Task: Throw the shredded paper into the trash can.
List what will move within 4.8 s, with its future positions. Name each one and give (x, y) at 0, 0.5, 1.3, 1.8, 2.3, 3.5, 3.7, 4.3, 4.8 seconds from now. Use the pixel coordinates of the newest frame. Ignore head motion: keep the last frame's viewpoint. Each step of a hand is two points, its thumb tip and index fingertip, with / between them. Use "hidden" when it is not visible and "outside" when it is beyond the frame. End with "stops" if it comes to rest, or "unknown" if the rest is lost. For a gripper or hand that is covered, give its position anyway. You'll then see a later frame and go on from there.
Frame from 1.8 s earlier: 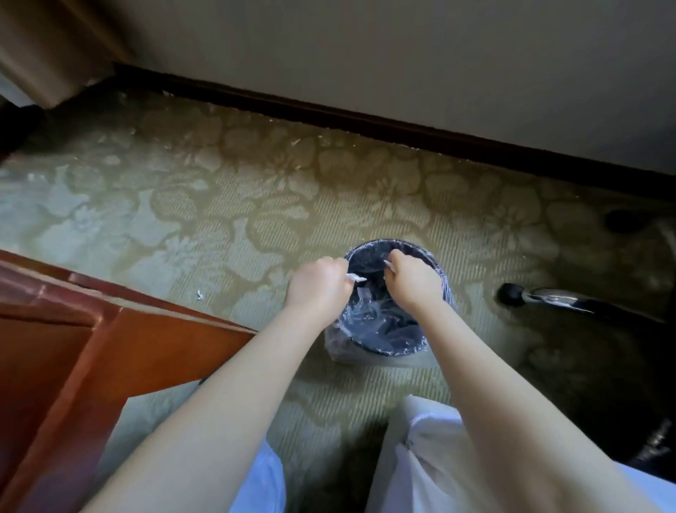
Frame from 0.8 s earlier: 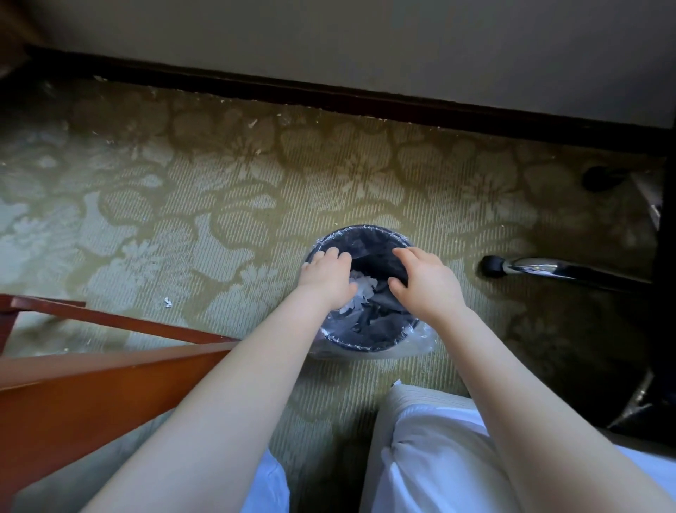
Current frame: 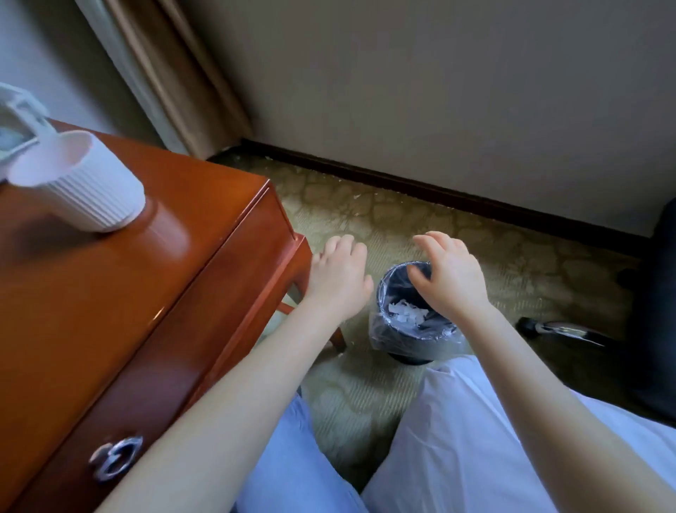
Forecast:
handful of white paper scraps: hidden outside outside outside outside outside outside outside (123, 323)
handful of white paper scraps: hidden outside outside outside outside outside outside outside (281, 267)
left hand: (367, 269)/(360, 247) (121, 333)/(110, 279) outside outside outside outside outside outside (142, 303)/(130, 331)
right hand: (412, 264)/(416, 237) (223, 291)/(221, 249) outside outside outside outside outside outside (212, 279)/(237, 299)

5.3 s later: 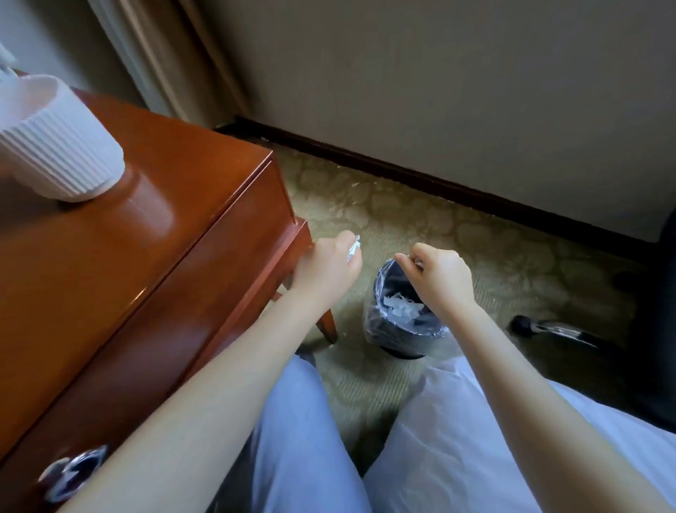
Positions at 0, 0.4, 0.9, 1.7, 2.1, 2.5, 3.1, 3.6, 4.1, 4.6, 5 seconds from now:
handful of white paper scraps: (354, 248) (381, 249) (389, 261) hidden hidden hidden hidden hidden hidden hidden hidden
left hand: (353, 243)/(347, 251) (380, 244)/(375, 243) (388, 256)/(381, 257) (419, 282)/(412, 270) (408, 265)/(403, 250) (385, 280)/(375, 253) (96, 431)/(66, 343) outside outside outside outside
right hand: (398, 253)/(422, 271) (411, 255)/(422, 262) (415, 281)/(424, 268) (447, 286)/(455, 269) (431, 269)/(441, 252) (415, 289)/(421, 261) (239, 346)/(241, 274) outside outside outside outside

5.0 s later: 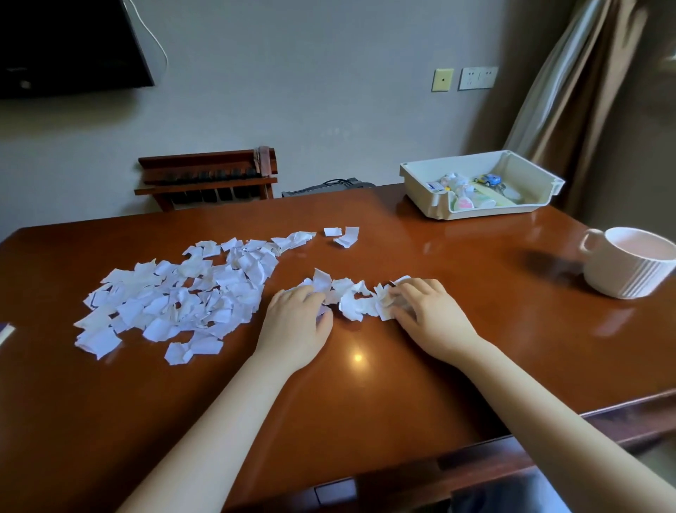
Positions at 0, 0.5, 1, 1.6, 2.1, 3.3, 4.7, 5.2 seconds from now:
handful of white paper scraps: (316, 290) (324, 293) (316, 292) (287, 272) (369, 269) outside outside hidden
handful of white paper scraps: (390, 298) (385, 296) (396, 283) (397, 266) (472, 274) outside hidden hidden
left hand: (326, 304)/(324, 299) (327, 298)/(326, 289) (317, 290)/(311, 289) (300, 259)/(298, 286) (386, 250)/(382, 288) outside outside outside
right hand: (393, 305)/(391, 292) (387, 295)/(393, 286) (401, 272)/(418, 285) (390, 253)/(406, 268) (484, 264)/(508, 297) outside outside outside

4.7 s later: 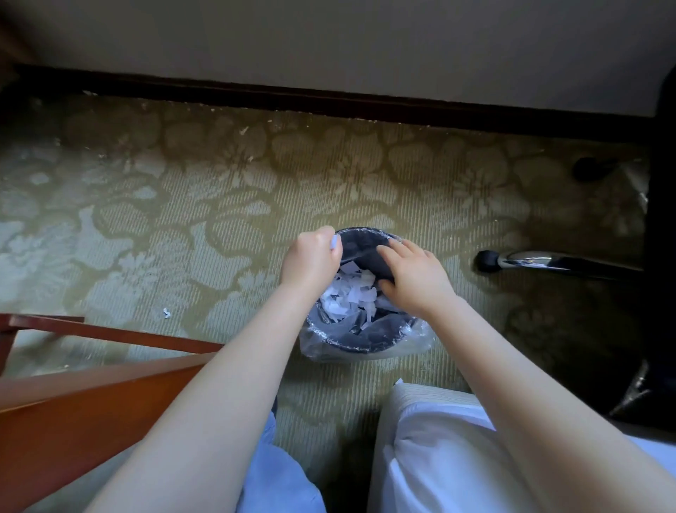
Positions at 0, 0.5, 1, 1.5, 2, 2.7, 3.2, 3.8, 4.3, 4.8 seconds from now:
left hand: (327, 234)/(322, 253) (368, 278)/(354, 262) (340, 269)/(329, 249) (255, 370)/(226, 297) unknown
right hand: (382, 276)/(380, 245) (406, 281)/(409, 252) (398, 265)/(400, 229) (365, 319)/(360, 228) unknown

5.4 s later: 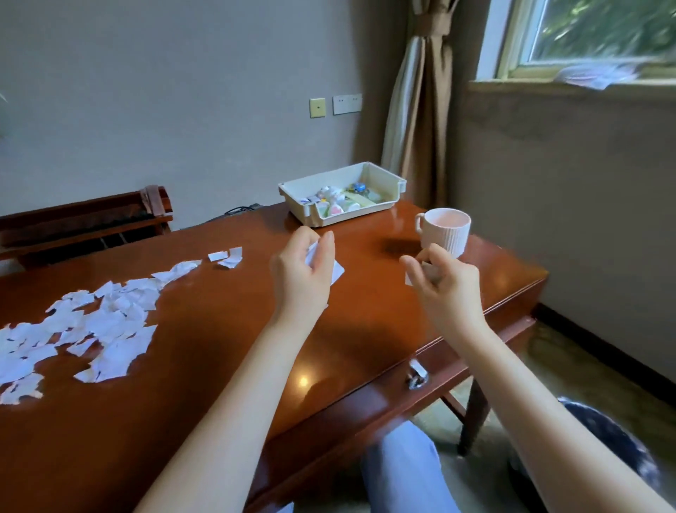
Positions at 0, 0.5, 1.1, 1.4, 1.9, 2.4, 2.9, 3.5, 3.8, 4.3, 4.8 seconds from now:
handful of white paper scraps: (323, 262) (561, 271) (626, 336) (622, 361) (599, 371) hidden hidden hidden hidden hidden hidden
handful of white paper scraps: (424, 273) (601, 326) (651, 401) (630, 431) hidden hidden hidden hidden hidden hidden hidden
left hand: (328, 229)/(322, 252) (567, 249)/(558, 267) (629, 324)/(622, 334) (626, 354)/(620, 360) (604, 365)/(595, 369) (632, 427)/(614, 423) (614, 431)/(595, 420) (626, 365)/(609, 352) (617, 331)/(602, 306) (415, 284)/(402, 252) (189, 298)/(172, 280)
right hand: (404, 259)/(415, 269) (612, 295)/(625, 317) (662, 360)/(670, 380) (639, 395)/(649, 411) (590, 444)/(599, 435) (661, 456)/(672, 450) (659, 452)/(668, 450) (667, 392)/(674, 379) (655, 356)/(660, 338) (466, 290)/(466, 265) (260, 278)/(259, 258)

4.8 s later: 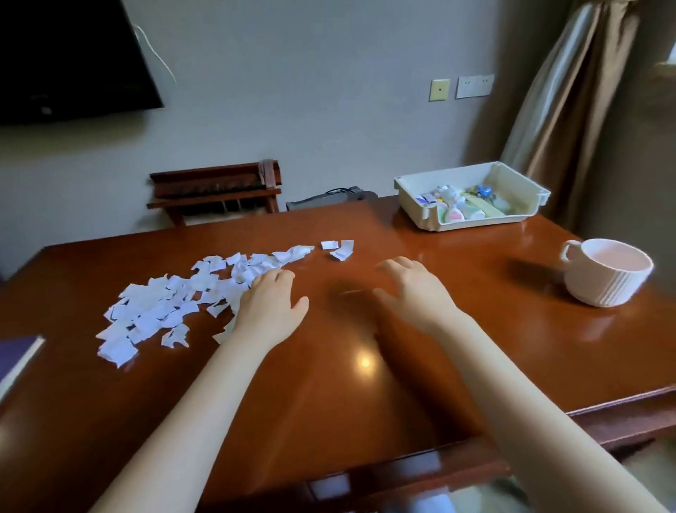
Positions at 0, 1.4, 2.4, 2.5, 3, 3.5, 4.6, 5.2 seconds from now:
handful of white paper scraps: (277, 260) (251, 253) (321, 275) (347, 278) (585, 326) outside outside outside
handful of white paper scraps: (339, 249) (306, 276) (413, 270) (438, 274) (664, 352) outside outside hidden
left hand: (306, 291)/(293, 269) (247, 248)/(247, 261) (318, 260)/(310, 292) (343, 264)/(332, 299) (580, 306)/(562, 342) outside outside outside
right hand: (375, 285)/(375, 262) (303, 261)/(316, 272) (404, 258)/(415, 289) (434, 260)/(450, 296) (661, 335)/outside outside outside outside

